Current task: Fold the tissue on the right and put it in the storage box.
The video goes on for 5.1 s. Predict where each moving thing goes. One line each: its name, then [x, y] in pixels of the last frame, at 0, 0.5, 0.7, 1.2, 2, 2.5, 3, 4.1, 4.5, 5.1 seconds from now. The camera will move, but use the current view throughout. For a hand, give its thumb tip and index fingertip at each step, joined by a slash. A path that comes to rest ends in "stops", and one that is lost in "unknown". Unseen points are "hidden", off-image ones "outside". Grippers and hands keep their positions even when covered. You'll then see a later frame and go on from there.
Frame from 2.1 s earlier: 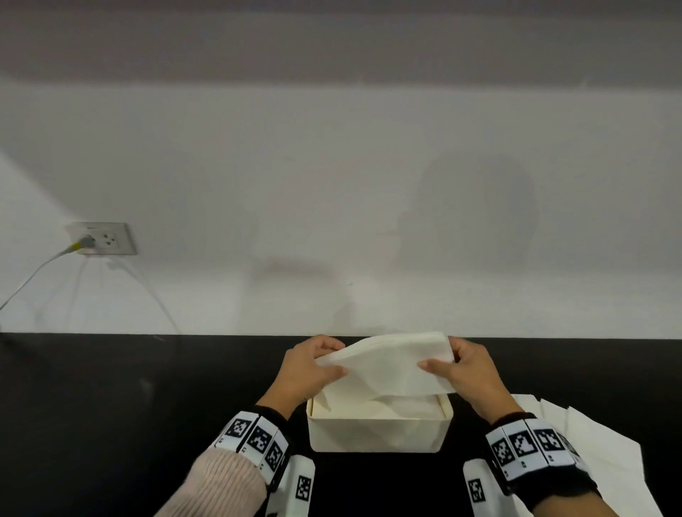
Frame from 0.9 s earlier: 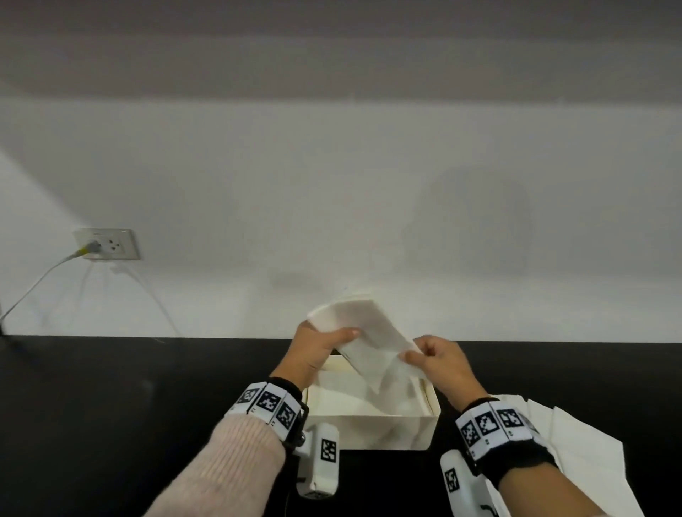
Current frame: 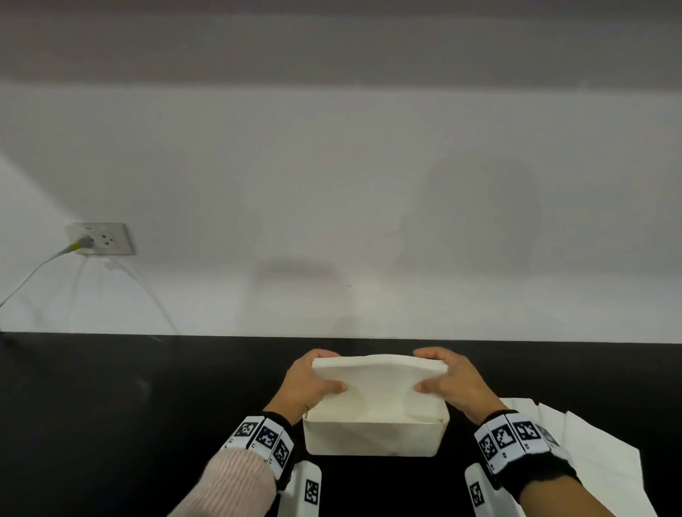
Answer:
bunch of white tissues: [378, 384] [382, 383] [383, 370] [380, 381] [380, 381] [380, 378] [373, 380] [376, 402] stops
left hand: [347, 386]/[342, 359] [345, 378]/[343, 362] [343, 374]/[341, 357] [342, 378]/[337, 360] [344, 383]/[322, 346] [340, 380]/[329, 354] [323, 357]/[327, 353] [321, 386]/[322, 380] [324, 383]/[328, 378] outside/[533, 504]
right hand: [414, 390]/[411, 357] [422, 379]/[419, 351] [423, 370]/[423, 347] [422, 379]/[423, 365] [417, 383]/[420, 364] [419, 386]/[421, 372] [417, 363]/[405, 356] [417, 387]/[409, 382] [435, 391]/[429, 380] outside

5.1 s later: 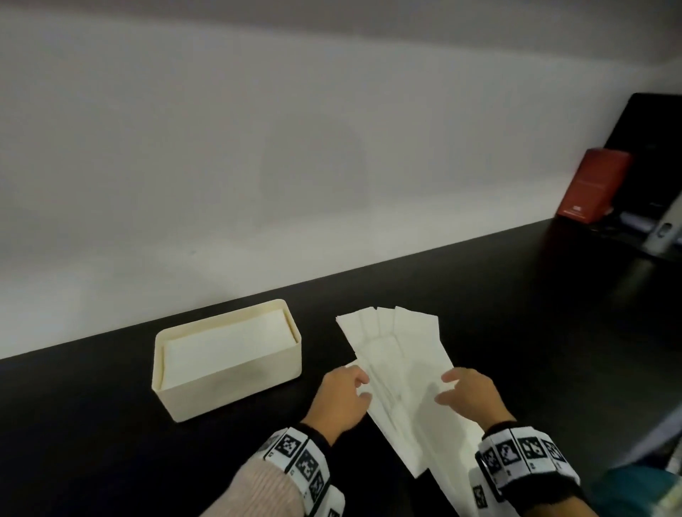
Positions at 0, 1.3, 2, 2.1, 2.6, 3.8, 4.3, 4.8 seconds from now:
bunch of white tissues: [410, 403] [385, 364] [244, 289] [232, 291] [235, 316] [230, 324] [221, 312] [206, 295]
left hand: [368, 389]/[367, 375] [387, 326]/[373, 316] [194, 304]/[188, 293] [190, 309]/[183, 299] [197, 319]/[188, 306] [193, 326]/[187, 314] [217, 316]/[218, 309] [185, 294]/[176, 280]
right hand: [435, 396]/[440, 377] [371, 347]/[370, 321] [291, 277]/[295, 272] [280, 271]/[282, 267] [269, 302]/[266, 293] [261, 321]/[262, 305] [233, 306]/[234, 297] [254, 317]/[260, 308]

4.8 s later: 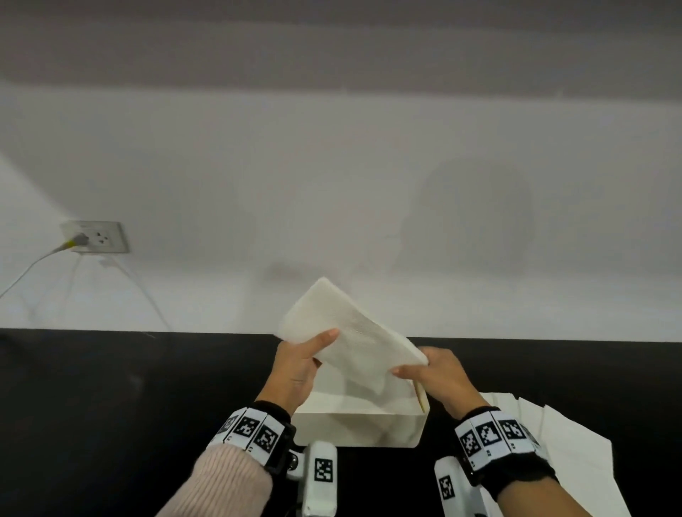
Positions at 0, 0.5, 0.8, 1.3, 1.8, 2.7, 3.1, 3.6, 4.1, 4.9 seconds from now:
bunch of white tissues: [352, 336] [359, 368] [362, 372] [362, 373] [364, 367] [361, 372] [359, 379] [357, 390] stops
left hand: [339, 334]/[332, 317] [332, 369]/[323, 345] [336, 367]/[327, 347] [338, 370]/[326, 351] [338, 371]/[330, 353] [329, 373]/[319, 353] [317, 360]/[315, 349] [314, 369]/[314, 373] [314, 371]/[319, 366] outside/[495, 501]
right hand: [390, 372]/[396, 363] [389, 380]/[393, 362] [397, 377]/[400, 355] [394, 379]/[399, 357] [396, 375]/[402, 358] [401, 378]/[405, 359] [405, 361]/[397, 361] [401, 372]/[394, 373] [418, 381]/[407, 364] outside/[610, 505]

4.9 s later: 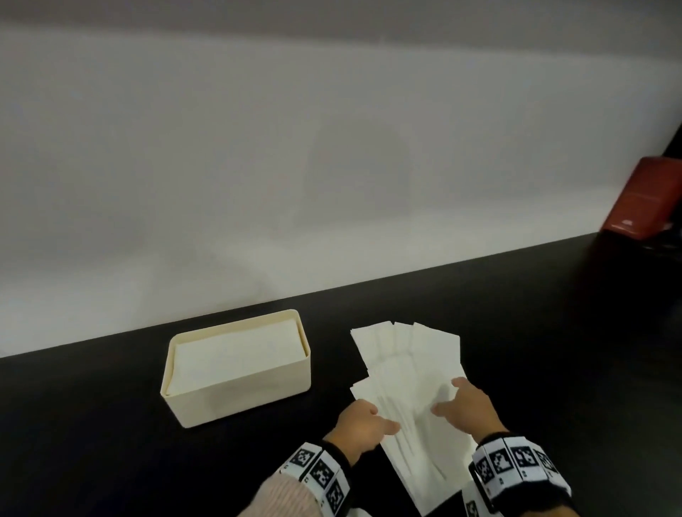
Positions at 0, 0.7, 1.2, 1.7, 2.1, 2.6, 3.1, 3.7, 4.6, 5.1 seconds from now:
bunch of white tissues: [418, 421] [418, 421] [427, 412] [426, 407] [410, 381] [293, 337] [224, 318] [234, 337] [235, 333] [208, 290]
left hand: [397, 422]/[375, 410] [412, 411]/[386, 394] [432, 404]/[403, 393] [436, 402]/[427, 385] [418, 353]/[388, 350] [302, 313]/[295, 306] [197, 343]/[182, 328] [212, 349]/[191, 324] [193, 345]/[173, 324] [223, 288]/[216, 275]
right hand: [430, 408]/[455, 382] [445, 408]/[469, 401] [436, 410]/[446, 399] [444, 391]/[461, 384] [425, 344]/[418, 354] [297, 363]/[302, 313] [277, 306]/[282, 293] [275, 344]/[276, 320] [279, 335]/[282, 320] [230, 299]/[250, 244]

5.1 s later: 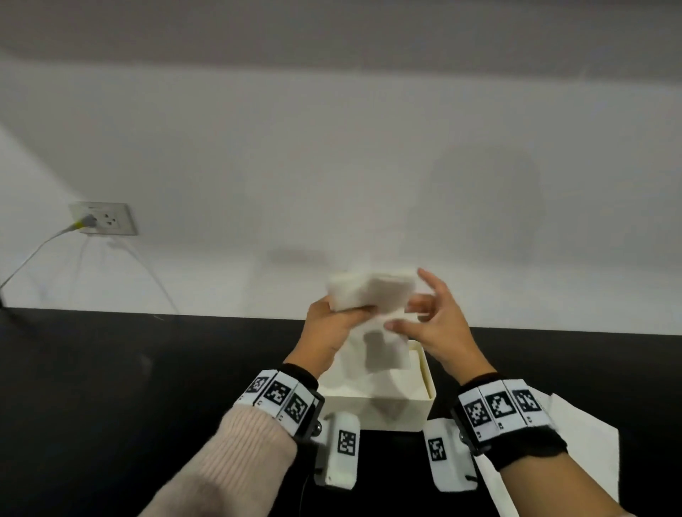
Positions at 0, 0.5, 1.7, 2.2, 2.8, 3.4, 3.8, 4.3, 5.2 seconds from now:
bunch of white tissues: [373, 311] [368, 333] [372, 352] [365, 366] [367, 379] stops
bunch of white tissues: hidden hidden hidden hidden hidden [540, 491] [547, 515] [550, 473] [384, 331]
left hand: [378, 310]/[372, 296] [328, 343]/[323, 324] [345, 353]/[333, 335] [329, 351]/[310, 333] [327, 353]/[318, 325] [450, 387]/[444, 369] [526, 492]/[490, 470] [533, 458]/[506, 443] [341, 338]/[338, 323]
right hand: [383, 323]/[407, 272] [414, 341]/[418, 329] [402, 361]/[406, 347] [404, 349]/[401, 336] [408, 357]/[403, 359] [510, 426]/[527, 408] [552, 492]/[577, 485] [551, 458]/[547, 447] [427, 331]/[431, 322]

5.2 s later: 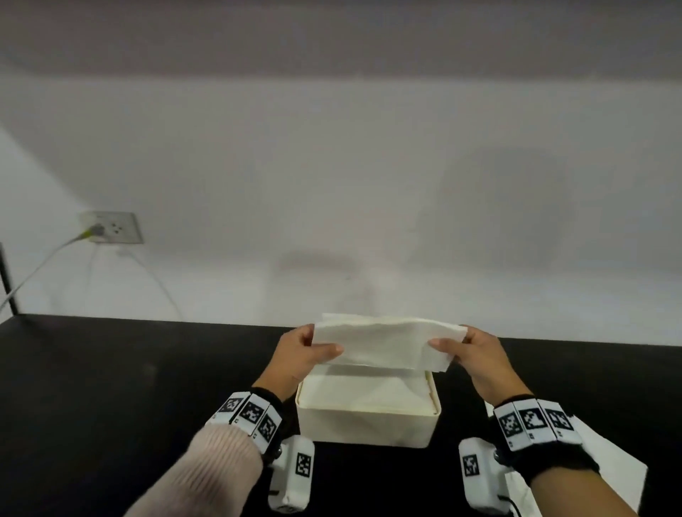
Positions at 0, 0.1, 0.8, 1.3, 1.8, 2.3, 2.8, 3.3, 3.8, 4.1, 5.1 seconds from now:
bunch of white tissues: [386, 343] [374, 354] [371, 369] [370, 357] [370, 370] [372, 341] [353, 319] [363, 370] [372, 369] [371, 370] [366, 382]
left hand: [342, 350]/[338, 334] [339, 359]/[335, 339] [347, 361]/[337, 335] [340, 354]/[331, 334] [344, 364]/[331, 340] [330, 340]/[317, 307] [360, 321]/[354, 300] [332, 366]/[323, 344] [341, 363]/[330, 342] [342, 366]/[331, 345] [324, 357]/[323, 354]
right hand: [431, 343]/[435, 334] [419, 354]/[422, 342] [401, 369]/[405, 352] [403, 365]/[405, 351] [402, 376]/[404, 361] [408, 345]/[411, 334] [388, 365]/[394, 351] [404, 376]/[408, 362] [408, 365]/[412, 351] [406, 371]/[410, 355] [417, 362]/[405, 358]

